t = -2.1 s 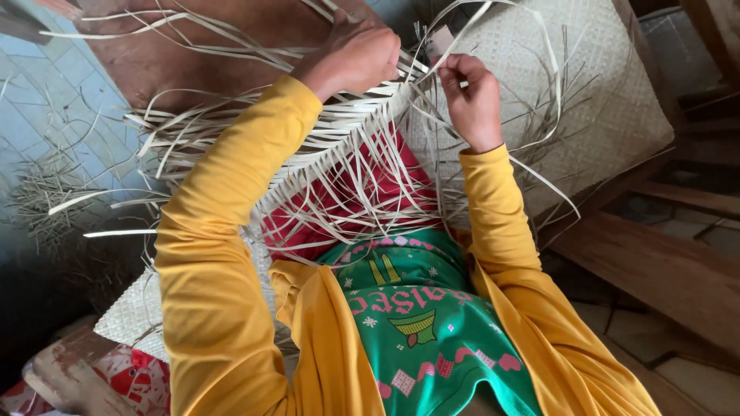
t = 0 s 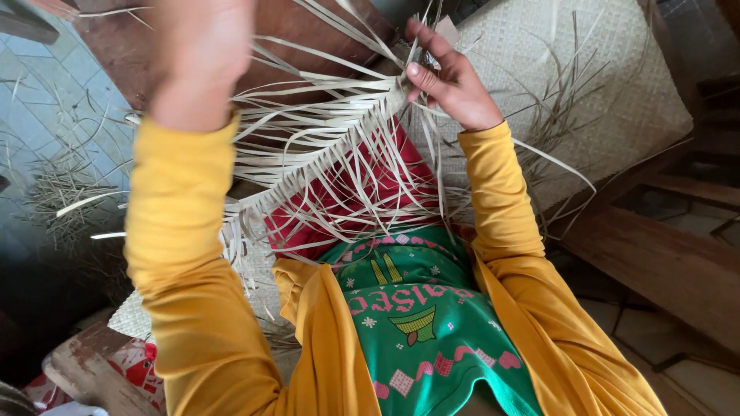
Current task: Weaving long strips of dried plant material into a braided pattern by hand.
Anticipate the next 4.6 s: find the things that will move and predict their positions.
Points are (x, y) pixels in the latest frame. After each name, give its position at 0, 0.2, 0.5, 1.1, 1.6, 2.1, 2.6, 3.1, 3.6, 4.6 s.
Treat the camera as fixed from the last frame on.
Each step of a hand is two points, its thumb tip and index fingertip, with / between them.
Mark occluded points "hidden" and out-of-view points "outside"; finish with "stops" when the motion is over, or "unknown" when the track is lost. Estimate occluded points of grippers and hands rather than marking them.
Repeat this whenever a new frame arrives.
braided piece of dried plant strips: (326, 156) (325, 159) (332, 161) (347, 153) (345, 153) (341, 153) (344, 156) (345, 154) (340, 151) (334, 158)
right hand: (408, 69)/(410, 26) (421, 59)/(415, 26) (457, 67)/(451, 66) (431, 59)/(427, 47) (413, 67)/(418, 72) (403, 96)/(392, 101) (430, 56)/(419, 64) (403, 60)/(411, 61) (400, 93)/(399, 88) (405, 98)/(406, 105)

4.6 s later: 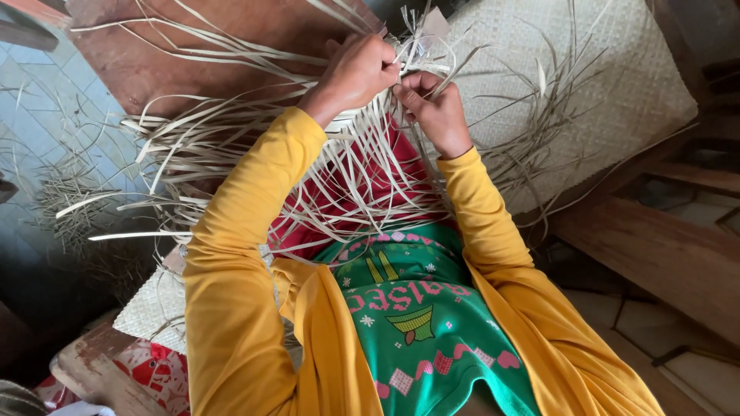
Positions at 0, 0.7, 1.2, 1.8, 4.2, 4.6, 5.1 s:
left hand: (393, 69)/(376, 79) (396, 69)/(374, 80) (395, 68)/(382, 81) (392, 63)/(379, 71) outside (340, 53)/(349, 52) (374, 69)/(366, 64)
right hand: (396, 89)/(397, 95) (414, 50)/(410, 48) (406, 71)/(407, 68) (399, 45)/(416, 52) (445, 106)/(494, 80) (425, 67)/(420, 51) (406, 70)/(410, 64)

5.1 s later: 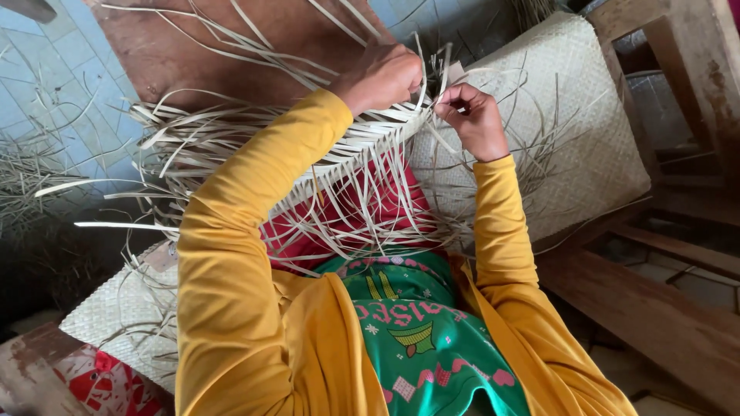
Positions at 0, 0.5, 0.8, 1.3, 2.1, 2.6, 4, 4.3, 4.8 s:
left hand: (402, 101)/(399, 96) (417, 102)/(418, 98) (422, 84)/(416, 92) (407, 93)/(415, 91) (441, 68)/(436, 75) (428, 90)/(430, 96) outside (204, 104)/(177, 20) (421, 102)/(409, 103)
right hand: (435, 107)/(440, 103) (437, 108)/(443, 104) (435, 104)/(439, 100) (437, 103)/(441, 100) (428, 104)/(437, 98) (437, 99)/(444, 96) (459, 88)/(453, 77) (436, 105)/(436, 106) (433, 99)/(433, 101)

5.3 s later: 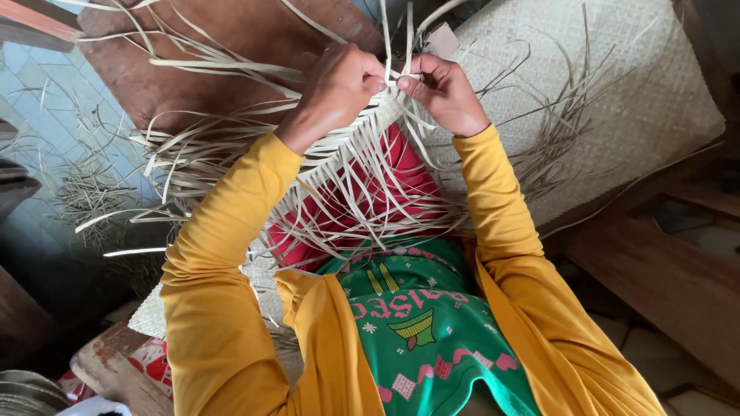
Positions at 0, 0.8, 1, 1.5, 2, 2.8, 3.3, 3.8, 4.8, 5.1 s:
left hand: (381, 81)/(362, 95) (373, 85)/(370, 102) (373, 84)/(377, 101) (379, 81)/(375, 97) (381, 83)/(377, 102) (385, 84)/(382, 96) (403, 79)/(383, 95) stops
right hand: (398, 81)/(398, 80) (392, 69)/(394, 66) (398, 81)/(398, 72) (413, 92)/(407, 87) (394, 113)/(395, 113) (400, 68)/(410, 67) (396, 101)/(394, 91) (409, 97)/(409, 112) (406, 109)/(407, 104) (411, 106)/(409, 112)

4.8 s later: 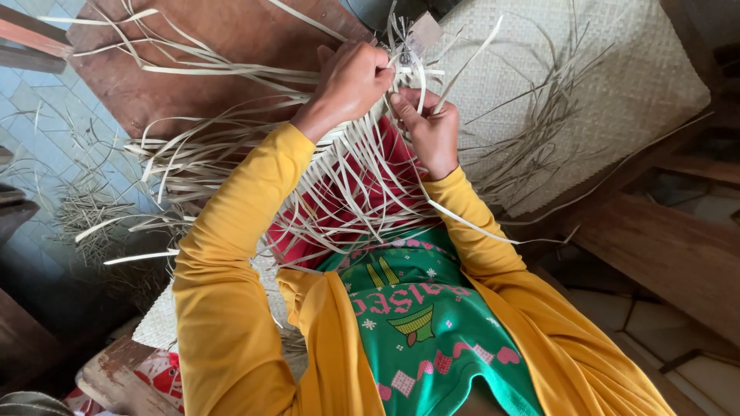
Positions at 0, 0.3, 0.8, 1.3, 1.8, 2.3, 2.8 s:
right hand: (393, 98)/(394, 93) (398, 95)/(397, 101) (423, 27)/(429, 30) (397, 54)/(402, 50) (412, 80)/(418, 78) (402, 85)/(400, 87) (428, 44)/(425, 53)

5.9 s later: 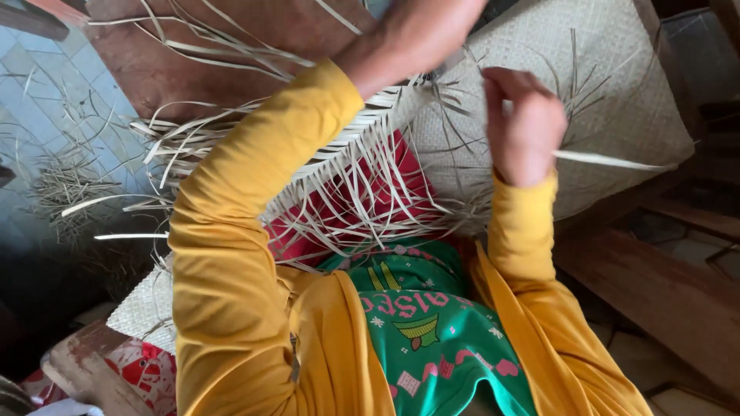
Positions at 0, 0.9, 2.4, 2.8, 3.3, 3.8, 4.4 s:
right hand: (489, 80)/(484, 72) (428, 85)/(426, 86) (432, 83)/(428, 85) (428, 85)/(426, 88) (422, 79)/(422, 82) (420, 74)/(412, 72) (412, 78)/(421, 67)

